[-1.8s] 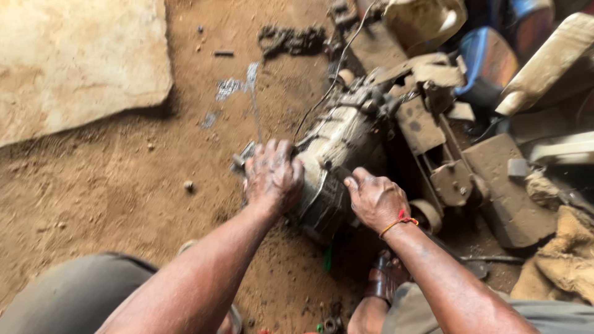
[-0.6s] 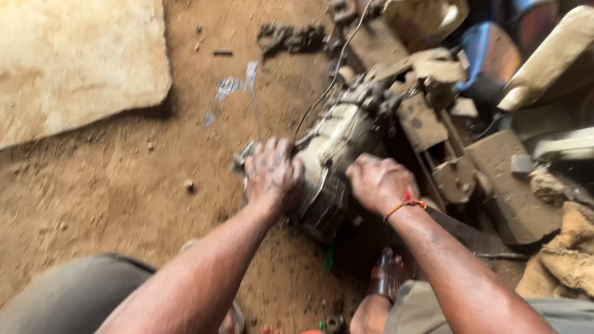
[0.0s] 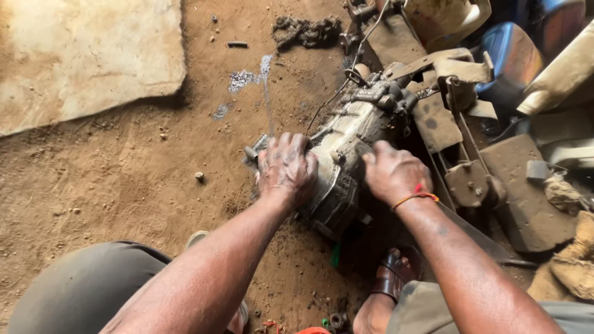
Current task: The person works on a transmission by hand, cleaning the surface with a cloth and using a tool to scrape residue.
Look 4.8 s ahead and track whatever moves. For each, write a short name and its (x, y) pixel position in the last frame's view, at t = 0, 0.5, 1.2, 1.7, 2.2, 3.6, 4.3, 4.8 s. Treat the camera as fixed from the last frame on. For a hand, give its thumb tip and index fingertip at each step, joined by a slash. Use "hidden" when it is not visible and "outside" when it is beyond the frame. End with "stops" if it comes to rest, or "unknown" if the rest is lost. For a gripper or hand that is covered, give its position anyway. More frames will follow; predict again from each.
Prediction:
long flat metal scraper blade: (440, 206) (437, 194) (465, 187) (464, 179) (450, 199) (461, 180) (457, 162) (458, 170)
right hand: (366, 154)/(377, 154) (356, 159)/(362, 152) (392, 138)/(397, 133) (397, 125)/(403, 126) (381, 147)/(388, 140) (391, 133)/(398, 130) (379, 136)/(382, 133) (382, 137)/(386, 133)

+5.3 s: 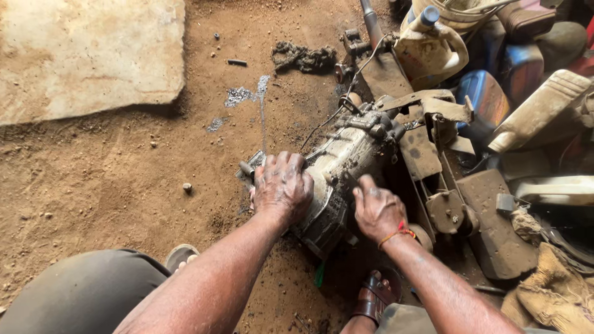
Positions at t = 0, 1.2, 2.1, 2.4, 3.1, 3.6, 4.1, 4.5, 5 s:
long flat metal scraper blade: (418, 238) (415, 236) (411, 223) (433, 203) (426, 240) (420, 219) (405, 217) (403, 220) (436, 224)
right hand: (358, 189)/(363, 187) (356, 187)/(350, 178) (367, 189)/(356, 180) (372, 165)/(375, 159) (362, 193)/(364, 183) (362, 177)/(361, 168) (352, 193)/(349, 174) (353, 182)/(360, 186) (379, 189)/(387, 191)

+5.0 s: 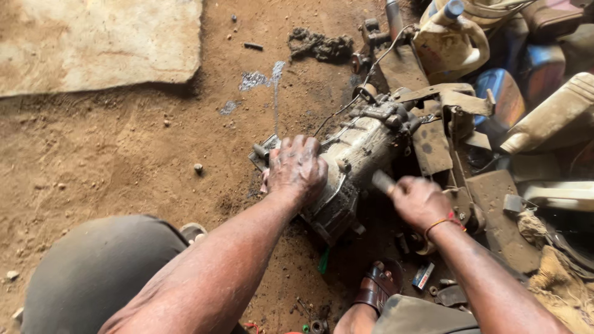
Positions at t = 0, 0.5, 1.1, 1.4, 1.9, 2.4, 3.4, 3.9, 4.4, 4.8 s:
long flat metal scraper blade: (445, 223) (453, 182) (440, 166) (461, 196) (573, 223) outside outside outside (516, 230) (436, 234)
pink and white cloth: (265, 177) (265, 180) (266, 178) (266, 178) (273, 169) (393, 118) (369, 171) (383, 188) (322, 174) (314, 149)
left hand: (318, 161)/(313, 150) (319, 164)/(314, 150) (319, 161)/(315, 150) (319, 161)/(314, 150) (341, 151)/(323, 134) (386, 130)/(379, 134) (364, 180)/(357, 177) (356, 199)/(363, 189) (316, 158)/(307, 161) (313, 151)/(300, 142)
right hand: (389, 186)/(397, 188) (385, 158)/(381, 154) (382, 159)/(364, 162) (396, 175)/(392, 171) (493, 165)/(483, 151) (551, 161)/(532, 149) outside outside (465, 169)/(460, 149) (387, 197)/(384, 175)

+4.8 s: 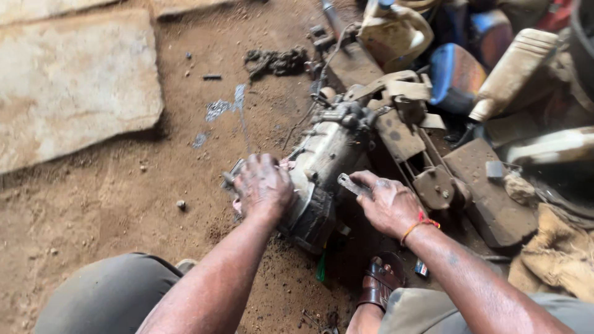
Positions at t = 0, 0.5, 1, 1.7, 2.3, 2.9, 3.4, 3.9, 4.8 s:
long flat metal scraper blade: (413, 223) (413, 217) (414, 220) (412, 224) (397, 231) (418, 206) (424, 199) (429, 196) (436, 178)
pink and white cloth: (286, 166) (291, 165) (297, 163) (297, 162) (293, 164) (296, 162) stops
left hand: (284, 168)/(272, 163) (291, 169)/(280, 163) (292, 169)/(284, 164) (292, 166)/(283, 161) (290, 167)/(281, 162) (291, 166)/(282, 161) stops
right hand: (360, 197)/(354, 177) (340, 190)/(331, 178) (342, 194)/(336, 177) (351, 197)/(345, 180) (337, 205)/(329, 185) (357, 197)/(343, 192) (362, 195)/(349, 193) (363, 191)/(353, 190) (360, 181)/(351, 174)

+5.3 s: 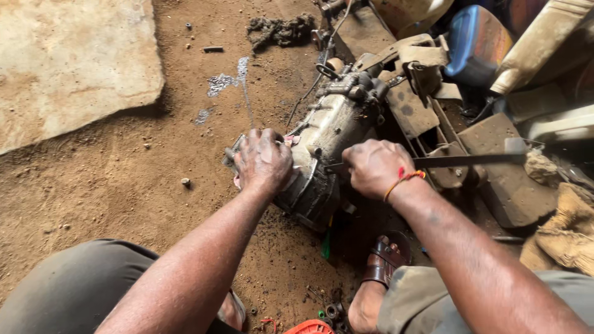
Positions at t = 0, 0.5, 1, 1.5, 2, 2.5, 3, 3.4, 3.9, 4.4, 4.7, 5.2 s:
long flat metal scraper blade: (429, 162) (429, 161) (437, 145) (416, 148) (379, 125) (440, 134) (421, 151) (423, 162) (416, 169) (390, 209) (391, 207) (383, 218)
right hand: (355, 170)/(351, 161) (348, 169)/(346, 158) (360, 164)/(357, 155) (346, 170)/(343, 164) (340, 160)/(331, 164) (360, 141)/(357, 131) (351, 162)/(350, 163) (360, 170)/(349, 161) (357, 168)/(347, 166) (323, 170)/(333, 171) (333, 173)/(338, 168) (331, 176)/(334, 183)

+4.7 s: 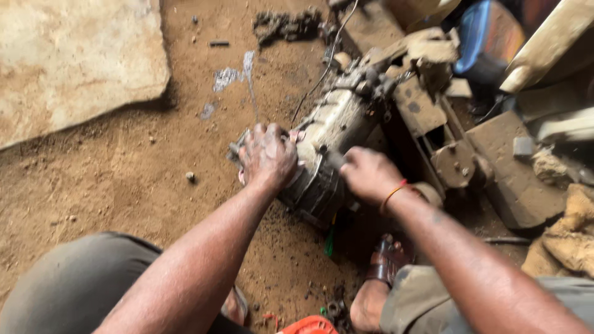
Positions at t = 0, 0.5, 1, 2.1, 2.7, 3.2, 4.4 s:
long flat metal scraper blade: (399, 204) (390, 215) (390, 263) (398, 239) (397, 242) (401, 238) (402, 228)
right hand: (340, 168)/(345, 164) (339, 172)/(341, 179) (327, 210)/(328, 201) (341, 196)/(346, 195) (339, 198)/(343, 195) (341, 206)/(344, 202) (338, 183)/(344, 182)

